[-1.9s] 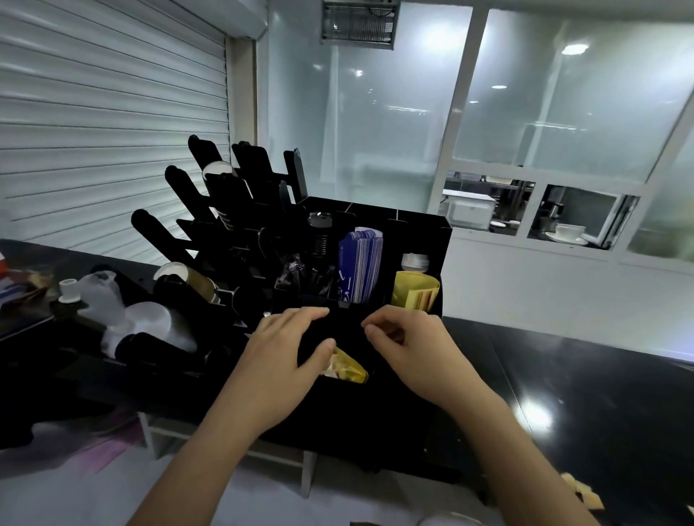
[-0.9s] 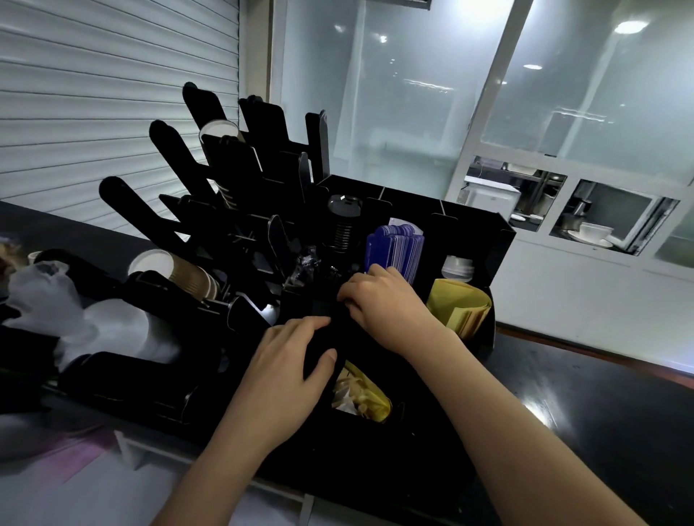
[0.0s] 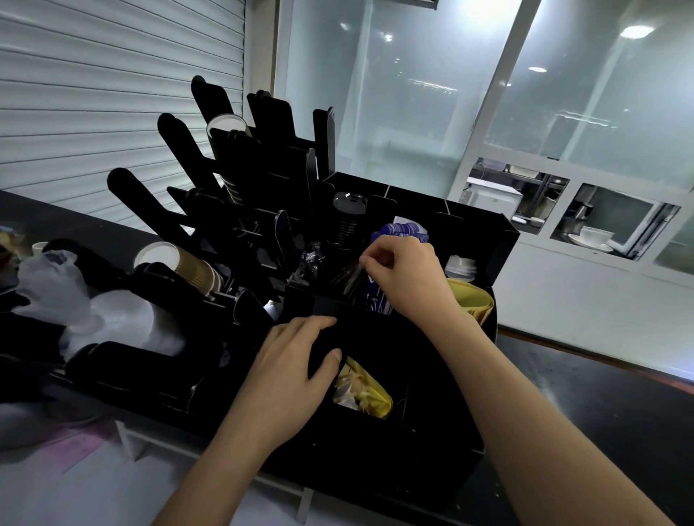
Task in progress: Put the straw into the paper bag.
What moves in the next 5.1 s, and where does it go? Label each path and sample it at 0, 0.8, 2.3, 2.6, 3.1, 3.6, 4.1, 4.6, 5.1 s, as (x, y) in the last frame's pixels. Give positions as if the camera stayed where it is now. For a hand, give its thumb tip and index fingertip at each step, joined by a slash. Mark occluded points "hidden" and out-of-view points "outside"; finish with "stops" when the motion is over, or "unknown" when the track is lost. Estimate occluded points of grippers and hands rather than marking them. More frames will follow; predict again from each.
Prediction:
dark wrapped straw: (354, 279) (368, 265) (477, 458) outside outside outside hidden hidden hidden
left hand: (339, 348)/(338, 315) (340, 347)/(341, 314) (467, 497)/(458, 461) outside outside outside outside outside outside
right hand: (366, 257)/(362, 258) (393, 234)/(388, 234) (524, 410)/(529, 416) (553, 497)/(544, 460) outside outside outside outside outside

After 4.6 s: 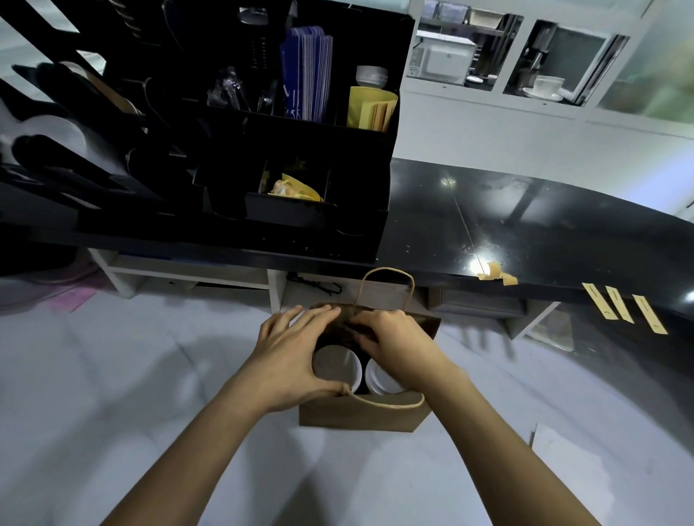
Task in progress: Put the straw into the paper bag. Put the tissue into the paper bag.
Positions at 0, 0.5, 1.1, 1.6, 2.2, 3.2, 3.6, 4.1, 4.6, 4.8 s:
left hand: (350, 384)/(338, 300) (350, 355)/(342, 298) (386, 315)/(392, 283) (497, 353)/(508, 319) (622, 437)/(631, 408) (550, 464)/(556, 446) (544, 461)/(549, 444) (538, 461)/(543, 444) stops
right hand: (355, 329)/(345, 320) (376, 318)/(362, 318) (439, 315)/(429, 314) (545, 356)/(535, 357) (671, 453)/(660, 452) (537, 483)/(559, 479) (567, 486)/(562, 496) (541, 493)/(550, 487) (557, 488)/(551, 508) (561, 488)/(556, 508)

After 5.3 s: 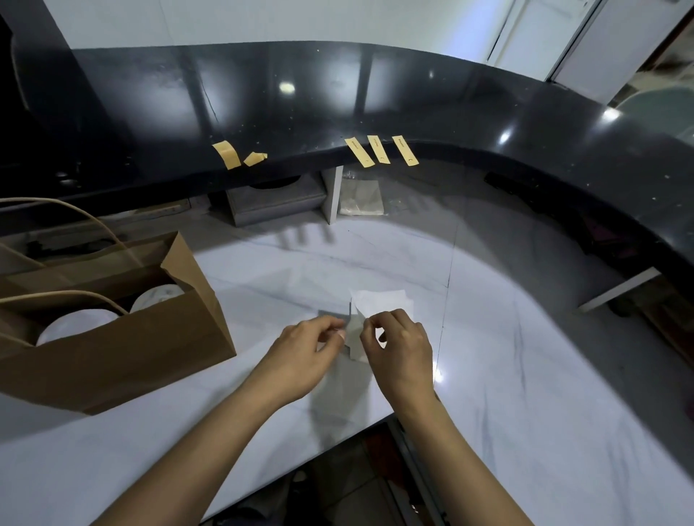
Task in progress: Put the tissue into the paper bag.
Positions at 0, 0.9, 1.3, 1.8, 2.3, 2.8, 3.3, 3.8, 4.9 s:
white tissue: (377, 317) (285, 269) (248, 239) (187, 235) (110, 228) (64, 256) (52, 321) (23, 312) (23, 312)
brown paper bag: (111, 331) (111, 331) (111, 331) (111, 331) (111, 331) (111, 331) (93, 345) (88, 341) (82, 344)
left hand: (341, 329)/(347, 318) (252, 300)/(268, 259) (104, 277)/(130, 243) outside outside (35, 335)/(6, 284) (31, 339)/outside outside (11, 360)/(3, 331)
right hand: (369, 323)/(369, 330) (287, 277)/(274, 270) (246, 223)/(238, 215) (178, 216)/(172, 206) (121, 252)/(111, 249) (78, 283)/(55, 288) (86, 337)/(76, 333) (84, 254)/(90, 264) (119, 261)/(146, 277)

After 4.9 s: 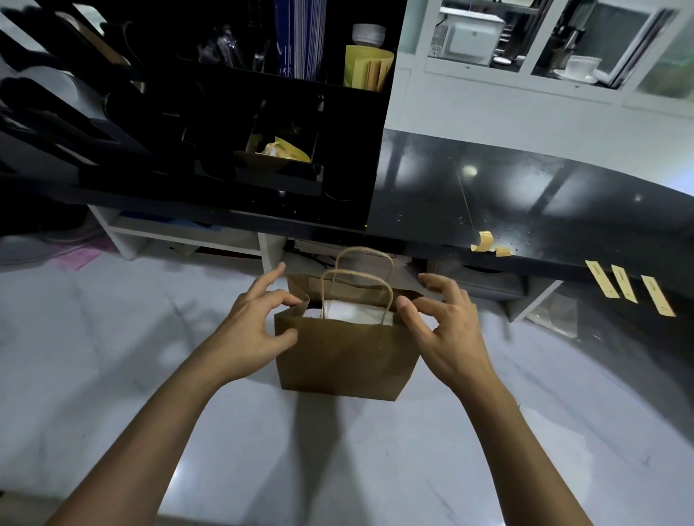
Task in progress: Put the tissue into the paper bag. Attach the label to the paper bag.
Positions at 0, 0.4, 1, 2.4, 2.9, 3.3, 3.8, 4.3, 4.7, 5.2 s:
brown paper bag: (346, 344) (343, 344) (348, 340) (352, 332) (350, 330) (349, 333) (346, 334) (337, 341) (327, 343) (316, 344)
tan sticker label: (485, 241) (485, 241) (485, 241) (483, 244) (476, 245) (467, 255) (447, 279) (396, 323) (328, 329) (304, 311)
left hand: (298, 329)/(305, 309) (298, 315)/(293, 300) (302, 306)/(308, 303) (309, 307)/(312, 306) (309, 305)/(313, 302) (309, 307)/(312, 304) (308, 308)/(311, 307) (304, 317)/(310, 309) (294, 318)/(306, 308) (291, 321)/(293, 314)
right hand: (402, 299)/(395, 312) (394, 326)/(397, 318) (404, 312)/(396, 305) (483, 242)/(480, 262) (470, 255)/(468, 259) (455, 263)/(459, 266) (448, 277)/(451, 278) (394, 321)/(404, 320) (330, 330)/(353, 346) (307, 310)/(333, 330)

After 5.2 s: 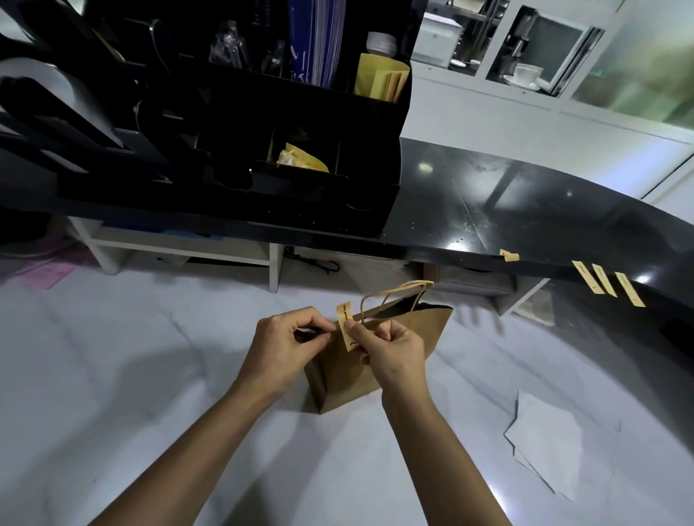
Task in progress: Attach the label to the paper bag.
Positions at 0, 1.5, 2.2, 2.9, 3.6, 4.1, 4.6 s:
brown paper bag: (363, 358) (366, 355) (368, 357) (370, 356) (352, 349) stops
tan sticker label: (347, 326) (348, 339) (345, 338) (342, 338) (310, 323) stops
left hand: (331, 336)/(336, 330) (335, 329)/(348, 319) (336, 334)/(347, 327) (346, 324)/(344, 326) (310, 310)/(320, 307) (327, 314)/(328, 306) (368, 320)/(378, 287)
right hand: (347, 325)/(379, 343) (344, 330)/(376, 343) (349, 347)/(379, 362) (362, 343)/(391, 358) (413, 328)/(421, 328) (413, 313)/(411, 286) (412, 310)/(411, 302)

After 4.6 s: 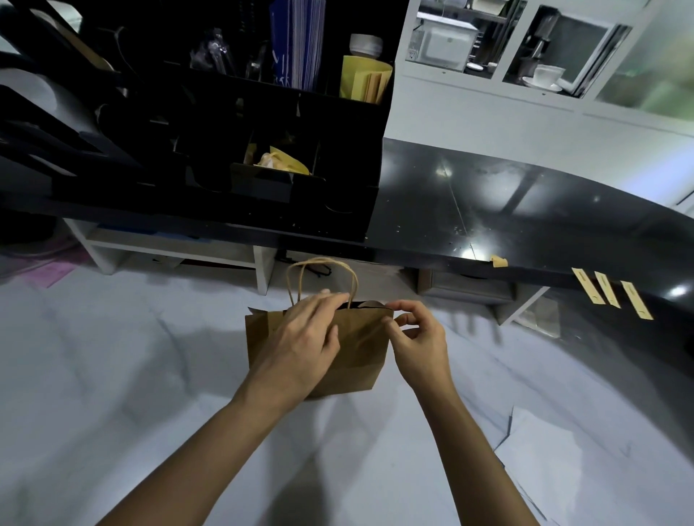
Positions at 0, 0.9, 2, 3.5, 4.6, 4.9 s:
tan sticker label: (499, 261) (499, 261) (501, 263) (379, 316) (373, 328) (373, 323)
left hand: (335, 325)/(347, 291) (364, 320)/(354, 298) (362, 320)/(354, 297) (362, 318)/(363, 307) (365, 311)/(373, 310) (372, 314)/(373, 312)
right hand: (388, 316)/(387, 307) (410, 310)/(404, 305) (503, 252)/(497, 264) (383, 313)/(382, 315) (376, 317)/(397, 323) (377, 329)/(398, 327)

